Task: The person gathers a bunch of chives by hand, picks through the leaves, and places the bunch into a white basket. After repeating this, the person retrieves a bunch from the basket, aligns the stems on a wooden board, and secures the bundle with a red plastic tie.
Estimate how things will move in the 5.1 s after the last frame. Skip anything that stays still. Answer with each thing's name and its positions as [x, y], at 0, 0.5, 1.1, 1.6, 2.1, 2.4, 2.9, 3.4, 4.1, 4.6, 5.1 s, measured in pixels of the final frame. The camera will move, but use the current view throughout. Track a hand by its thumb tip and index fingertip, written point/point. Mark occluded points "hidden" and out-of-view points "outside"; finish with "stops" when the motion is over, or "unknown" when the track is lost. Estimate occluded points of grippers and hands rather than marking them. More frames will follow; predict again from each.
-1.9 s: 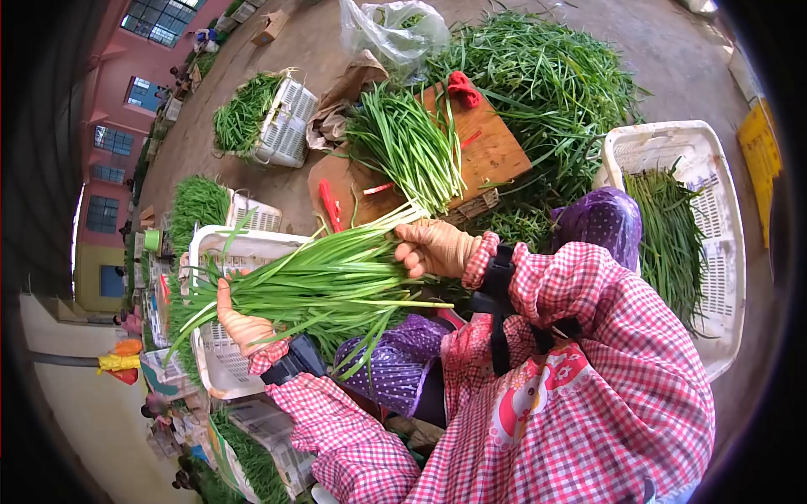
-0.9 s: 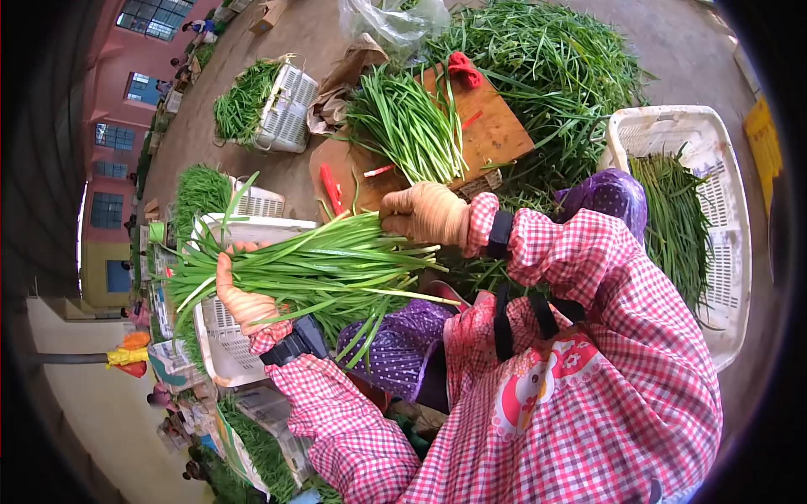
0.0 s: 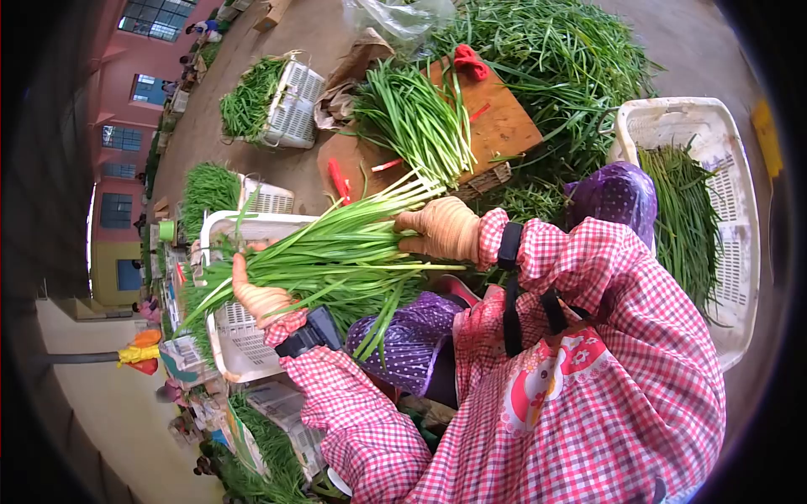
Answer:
bunch of green chives: [322, 255] [331, 248] [301, 223] [303, 218] [294, 219] [298, 217] [299, 216] [307, 209] [315, 206] [307, 208] [303, 204]
left hand: [234, 256]/[249, 249] [239, 254]/[255, 242] [224, 255]/[240, 242] [224, 245]/[240, 231] [215, 255]/[229, 243] [214, 256]/[229, 241] [210, 259]/[225, 242] [215, 263]/[224, 240] [226, 252]/[238, 232] [221, 259]/[224, 239] [205, 266]/[207, 242]
right hand: [408, 244]/[406, 229] [434, 192]/[432, 197] [456, 251]/[429, 227] [442, 263]/[437, 258] [434, 250]/[417, 220] [390, 248]/[391, 251] [445, 237]/[437, 235] [411, 227]/[402, 225] [424, 254]/[414, 265] [504, 265]/[502, 264] [430, 203]/[427, 205]

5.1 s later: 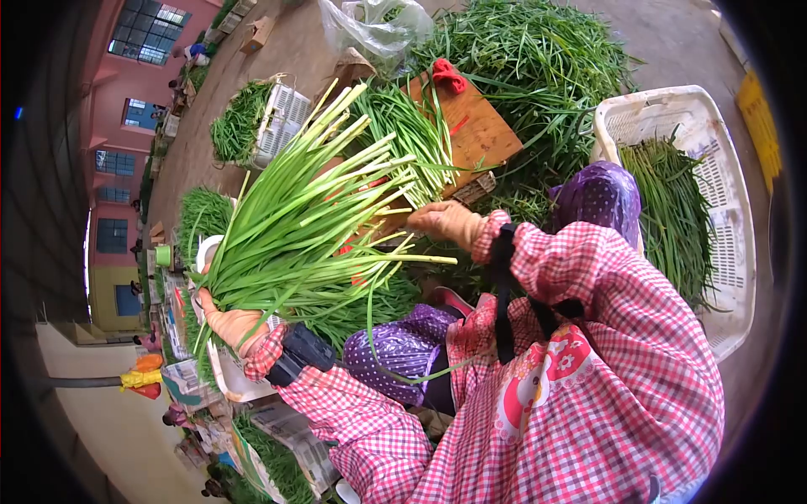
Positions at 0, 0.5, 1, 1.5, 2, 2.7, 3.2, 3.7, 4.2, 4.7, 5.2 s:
bunch of green chives: [290, 227] [294, 216] [310, 213] [322, 206] [324, 215] [314, 236] [296, 195] [289, 213] [313, 215] [307, 214] [327, 205]
left hand: [200, 288]/[202, 266] [195, 284]/[207, 260] [204, 287]/[214, 254] [214, 275]/[223, 244] [212, 273]/[225, 248] [197, 271]/[207, 245] [181, 239]/[196, 216] [182, 261]/[195, 233] [195, 264]/[203, 232] [195, 267]/[207, 243] [228, 265]/[245, 257]
right hand: [412, 219]/[409, 221] [385, 240]/[370, 244] [488, 240]/[490, 241] [428, 249]/[403, 230] [402, 241]/[392, 210] [438, 260]/[435, 260] [450, 253]/[450, 254] [451, 293]/[436, 274] [414, 278]/[407, 306] [458, 282]/[464, 284] [421, 282]/[406, 282]

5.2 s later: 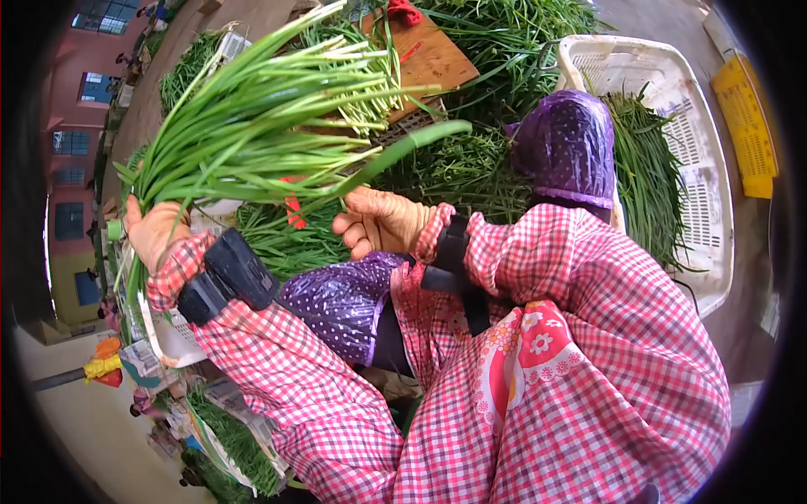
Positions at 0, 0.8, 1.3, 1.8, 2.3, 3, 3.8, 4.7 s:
bunch of green chives: [252, 126] [233, 162] [239, 163] [241, 185] [242, 180] [251, 186] [231, 216] [231, 233]
left hand: [144, 199]/[162, 189] [131, 230]/[145, 211] [138, 224]/[148, 204] [139, 237]/[151, 217] [134, 237]/[148, 215] [144, 237]/[150, 215] [140, 263]/[144, 242] [148, 276]/[152, 256]
right hand: [351, 199]/[335, 203] [335, 226]/[320, 226] [344, 223]/[342, 235] [399, 219]/[400, 224] [356, 188]/[349, 171] [347, 185]/[338, 182] [373, 169]/[376, 172] [433, 181]/[433, 177]

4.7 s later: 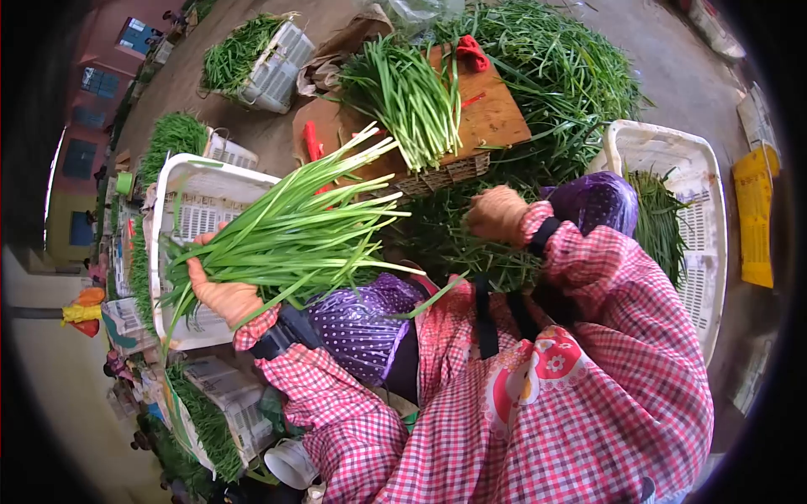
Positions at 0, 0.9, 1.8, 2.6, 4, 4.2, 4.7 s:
bunch of green chives: [290, 237] [298, 239] [284, 211] [366, 177] [325, 134] [445, 120] [474, 104]
left hand: [192, 258]/[201, 239] [235, 233]/[249, 217] [401, 114]/[404, 91] [378, 168]/[374, 161] [400, 118]/[364, 112] [472, 122]/[453, 96] [467, 162]/[439, 104]
right hand: [479, 230]/[478, 225] [411, 229]/[413, 222] [317, 203]/[320, 207] unknown

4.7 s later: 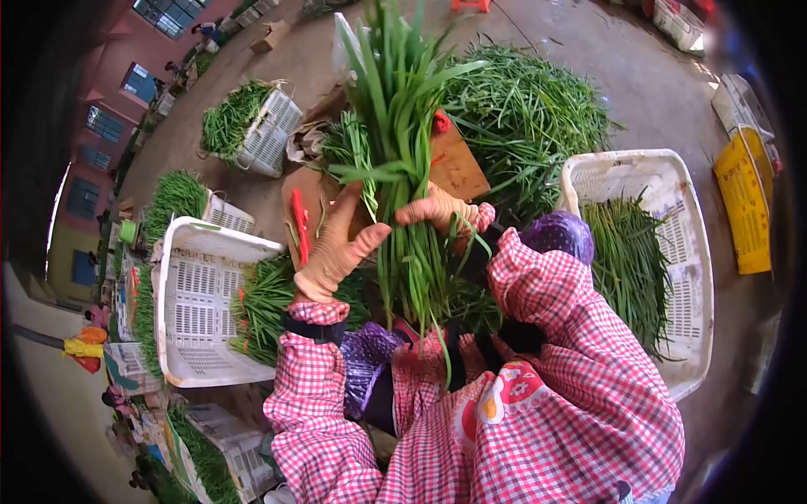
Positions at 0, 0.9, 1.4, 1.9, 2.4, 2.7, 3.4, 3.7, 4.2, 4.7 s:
bunch of green chives: [403, 176] [187, 424] [230, 461] [268, 411] [274, 413] [293, 426] [295, 437] [278, 432] [218, 411] [239, 296]
left hand: [388, 229]/[373, 181] [137, 447]/[131, 426] [215, 453]/[218, 452] [278, 411]/[273, 412] [284, 411]/[284, 413] [297, 417]/[292, 422] [291, 441]/[279, 441] [277, 438]/[265, 443] [189, 425]/[185, 415] [177, 339]/[191, 320]
right hand: [400, 220]/[376, 193] [393, 198]/[388, 200] [390, 208]/[390, 208] [409, 231]/[412, 232] [409, 220]/[409, 219] [437, 215]/[434, 215] [458, 223]/[453, 222] [461, 222]/[454, 221] [452, 220]/[446, 219] [439, 262]/[456, 277]

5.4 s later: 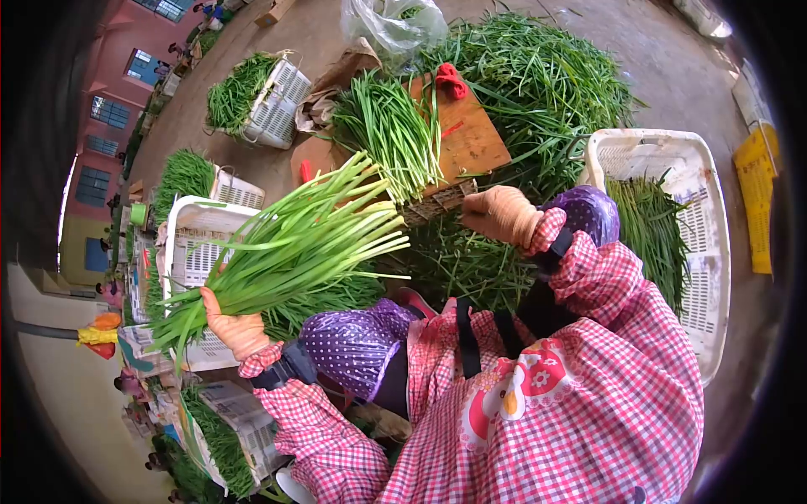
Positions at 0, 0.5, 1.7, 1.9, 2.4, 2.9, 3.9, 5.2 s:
bunch of green chives: [290, 252] [297, 263] [300, 274] [300, 274] [292, 275] [297, 298] [295, 306] [458, 172]
left hand: [200, 290]/[220, 268] [212, 292]/[227, 275] [213, 301]/[221, 286] [213, 298]/[219, 289] [199, 294]/[209, 296] [193, 315]/[202, 315] [201, 313]/[209, 316] [439, 74]/[447, 63]
right hand: [464, 220]/[466, 212] [390, 235]/[380, 218] [465, 295]/[473, 285] [480, 265]/[454, 257] [495, 247]/[498, 236] [423, 219]/[420, 204] [498, 206]/[473, 189] [462, 167]/[433, 163]

